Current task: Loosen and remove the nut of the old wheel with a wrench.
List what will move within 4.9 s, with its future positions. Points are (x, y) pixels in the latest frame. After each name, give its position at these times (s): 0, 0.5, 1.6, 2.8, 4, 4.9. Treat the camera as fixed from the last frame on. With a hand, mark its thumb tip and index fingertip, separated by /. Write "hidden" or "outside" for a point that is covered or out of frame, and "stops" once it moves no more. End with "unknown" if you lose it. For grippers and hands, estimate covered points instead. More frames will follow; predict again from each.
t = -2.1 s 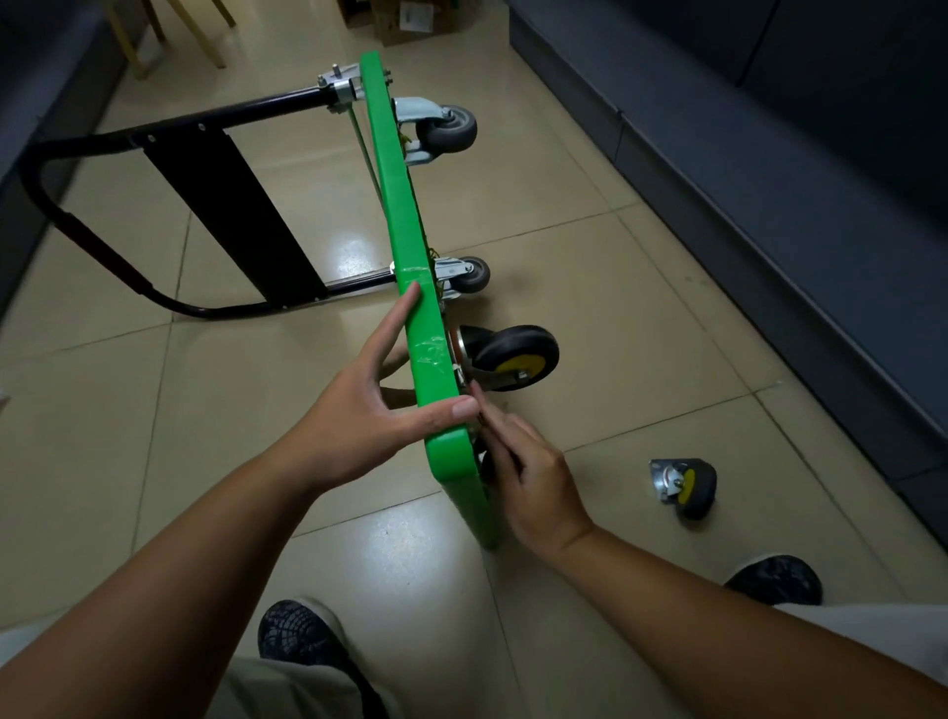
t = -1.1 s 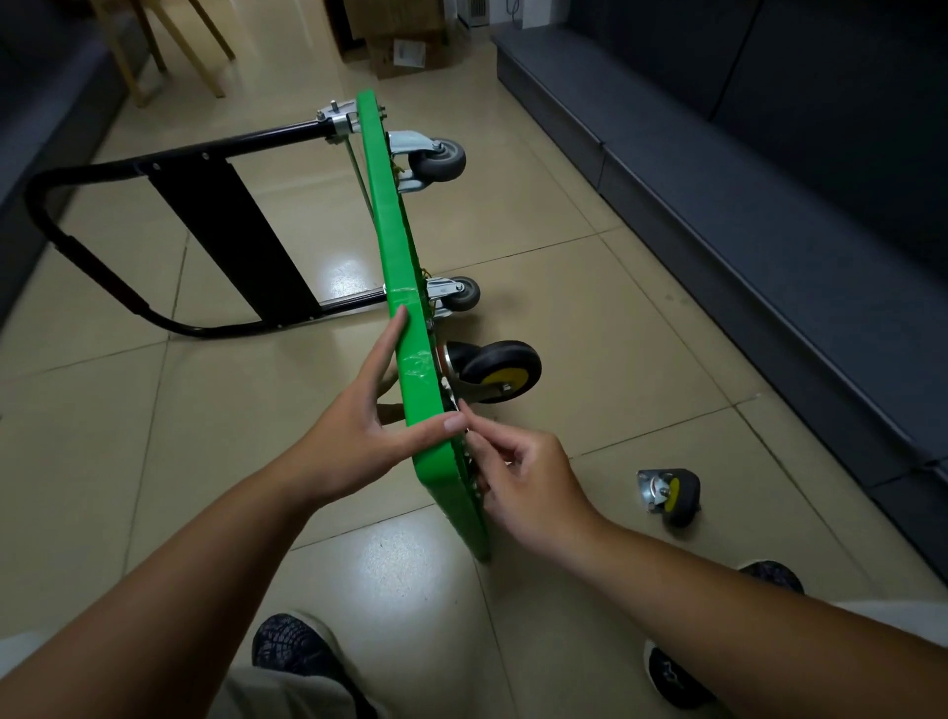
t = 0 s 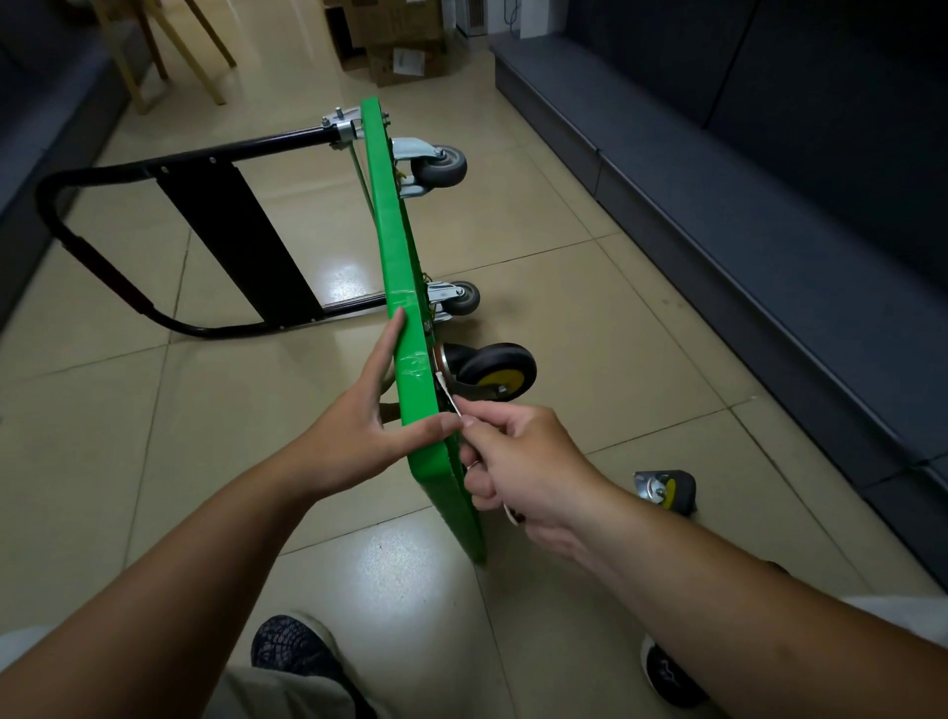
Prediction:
silver open-end wrench: (477, 448) (457, 418) (491, 457) (549, 515) (515, 462) (484, 429)
right hand: (459, 421)/(444, 394) (471, 434)/(459, 389) (478, 428)/(459, 416) (544, 499)/(529, 487) (517, 463)/(503, 436) (461, 405)/(445, 401)

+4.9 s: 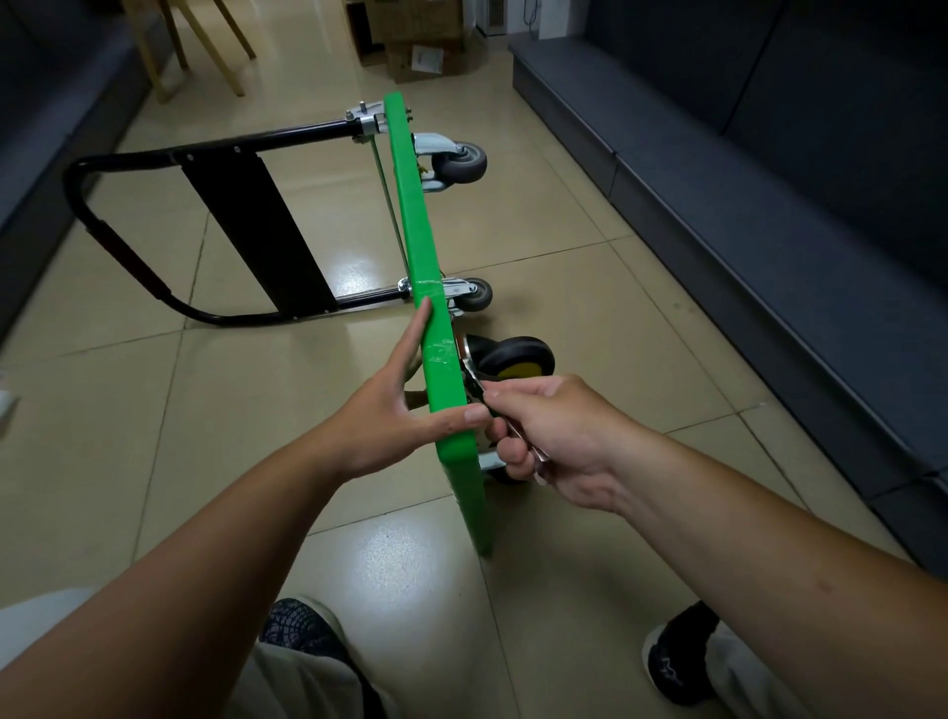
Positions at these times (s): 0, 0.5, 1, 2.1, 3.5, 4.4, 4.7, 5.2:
silver open-end wrench: (504, 418) (488, 411) (556, 471) (525, 479) (499, 439) (501, 427) (481, 414) (576, 506)
right hand: (482, 394)/(465, 390) (502, 421)/(483, 377) (540, 438)/(524, 435) (519, 476)/(491, 432) (497, 451)/(485, 398) (479, 410)/(462, 396) (484, 426)/(474, 378) (556, 470)/(549, 478)

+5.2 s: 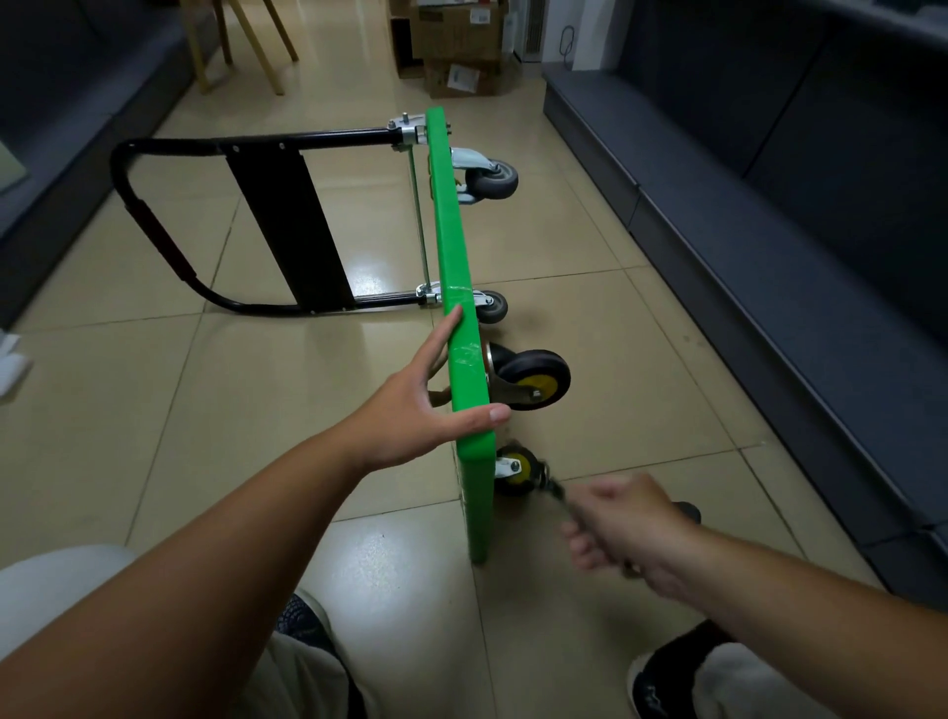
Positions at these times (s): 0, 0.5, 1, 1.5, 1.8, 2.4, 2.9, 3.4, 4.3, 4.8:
silver open-end wrench: (581, 519) (532, 435) (513, 430) (516, 446) (559, 444) (526, 407) (504, 463) (535, 479) (508, 443) (500, 425)
left hand: (505, 411)/(462, 302) (505, 409)/(464, 303) (504, 405)/(463, 302) (505, 409)/(463, 302) (506, 410)/(464, 302) (506, 404)/(466, 304) (494, 390)/(464, 307) (503, 391)/(470, 304) (473, 358)/(468, 308) (477, 361)/(474, 306)
right hand: (564, 482)/(556, 490) (511, 403)/(494, 407) (498, 412)/(480, 407) (506, 455)/(499, 407) (558, 436)/(548, 409) (506, 391)/(493, 401) (494, 430)/(473, 396) (538, 481)/(520, 453) (495, 409)/(473, 425) (501, 450)/(497, 396)

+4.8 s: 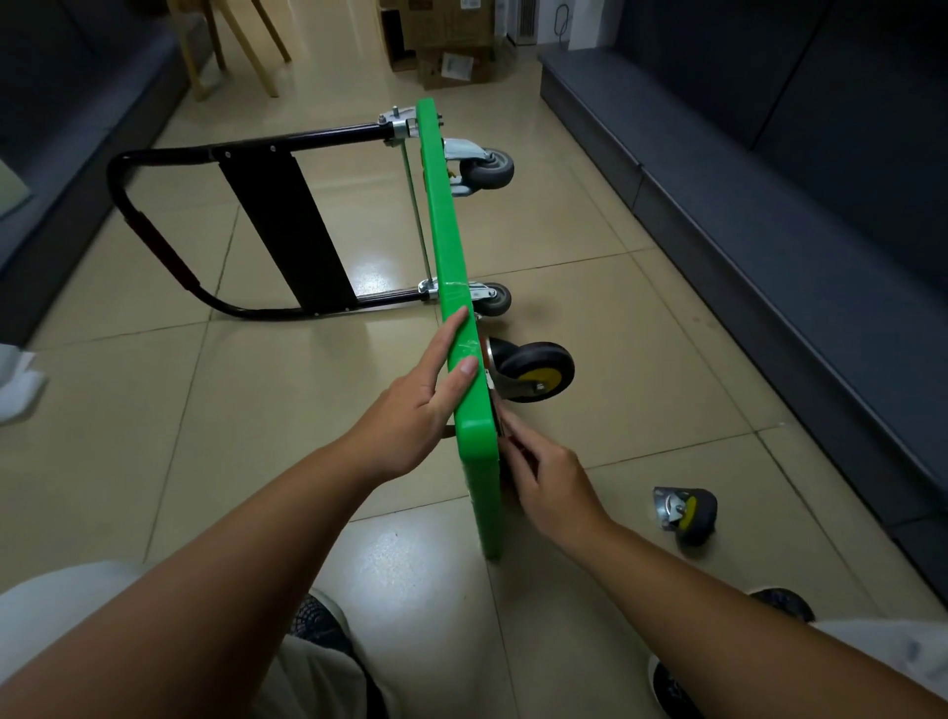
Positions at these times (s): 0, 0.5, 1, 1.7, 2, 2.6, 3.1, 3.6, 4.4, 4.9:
silver open-end wrench: (502, 422) (535, 416) (503, 451) (527, 421) (527, 423) (527, 408) (516, 466) (516, 433) stops
left hand: (473, 359)/(468, 302) (502, 404)/(469, 307) (493, 403)/(465, 311) (503, 402)/(471, 305) (494, 402)/(465, 309) (494, 390)/(466, 308) stops
right hand: (504, 448)/(498, 393) (511, 390)/(498, 401) (501, 442)/(490, 397) (505, 391)/(495, 393) (503, 400)/(489, 401) (498, 388)/(482, 401) (499, 428)/(485, 400) (523, 444)/(507, 402) (509, 401)/(497, 409) (499, 397)/(482, 415)

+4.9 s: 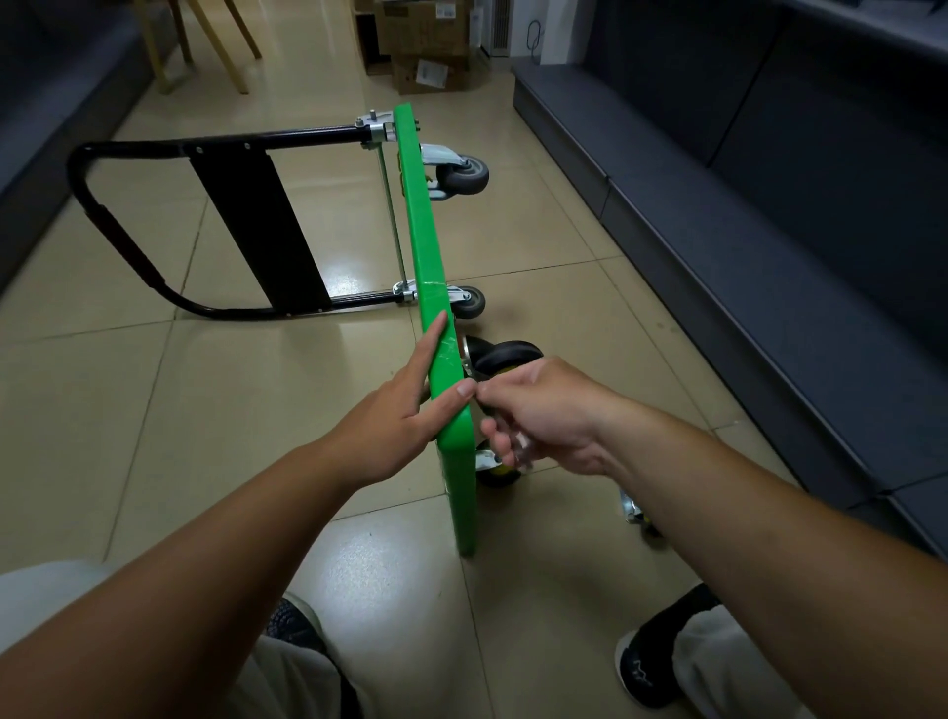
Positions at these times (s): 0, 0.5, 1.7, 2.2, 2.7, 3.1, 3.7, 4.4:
silver open-end wrench: (498, 417) (480, 411) (535, 525) (531, 539) stops
green platform trolley with black handle: (436, 313) (440, 309) (452, 306) (454, 312) (441, 290) (430, 290) stops
left hand: (473, 384)/(450, 306) (495, 419)/(450, 308) (465, 407)/(425, 309) (466, 405)/(422, 307) (468, 415)/(430, 289) (455, 422)/(426, 299) stops
right hand: (476, 390)/(461, 407) (483, 432)/(476, 384) (533, 550)/(531, 539) (549, 554)/(549, 545) (515, 442)/(536, 460) (441, 376)/(445, 351) (441, 374)/(441, 360) (442, 362)/(449, 358)

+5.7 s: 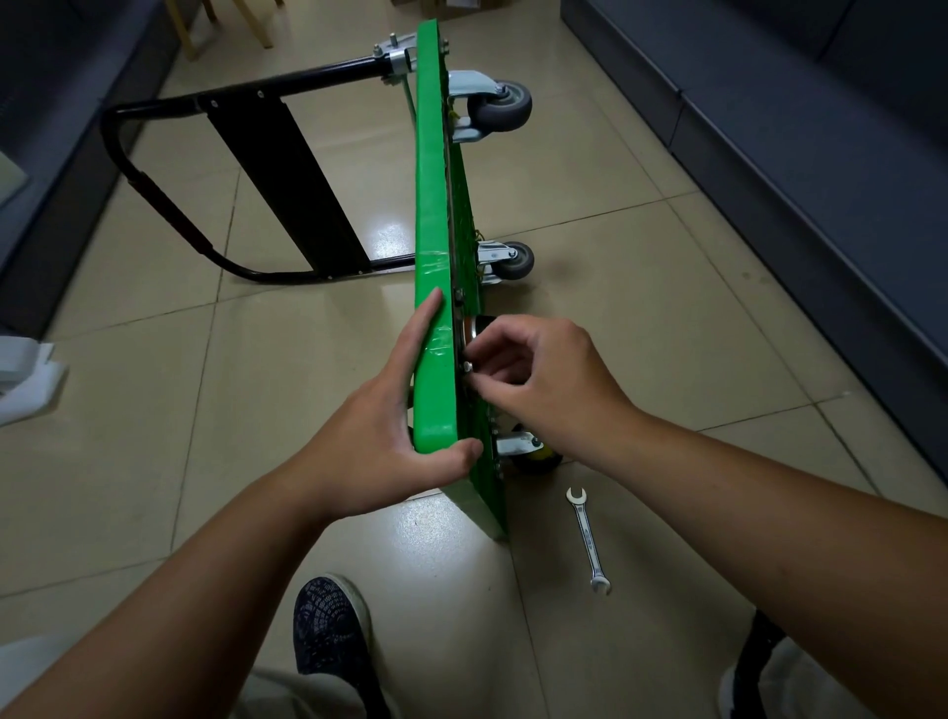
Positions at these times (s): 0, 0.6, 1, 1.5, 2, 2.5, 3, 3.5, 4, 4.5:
silver open-end wrench: (588, 541) (588, 541) (588, 541) (588, 541) (588, 541) (588, 541) (583, 527) (594, 511) (580, 490) (550, 483)
small metal nut: (467, 366) (486, 380) (551, 450) (557, 519) (561, 536) stops
green platform trolley with black handle: (444, 279) (440, 279) (427, 287) (429, 308) (434, 307) (439, 302) (434, 304) (431, 306) (415, 305) (425, 296)
left hand: (478, 453)/(447, 290) (471, 454)/(441, 292) (422, 448)/(398, 311) (416, 428)/(393, 317) (421, 427)/(392, 330) (428, 417)/(407, 327) (417, 429)/(394, 324) (419, 432)/(393, 316) (423, 445)/(394, 301) (447, 457)/(416, 309)
right hand: (468, 380)/(469, 363) (495, 397)/(493, 379) (549, 470)/(557, 458) (564, 526)/(560, 520) (564, 539)/(563, 526) (594, 553)/(612, 539) (593, 548)/(599, 544) (611, 530)/(608, 527) (588, 484)/(597, 493) (561, 471)/(555, 462)

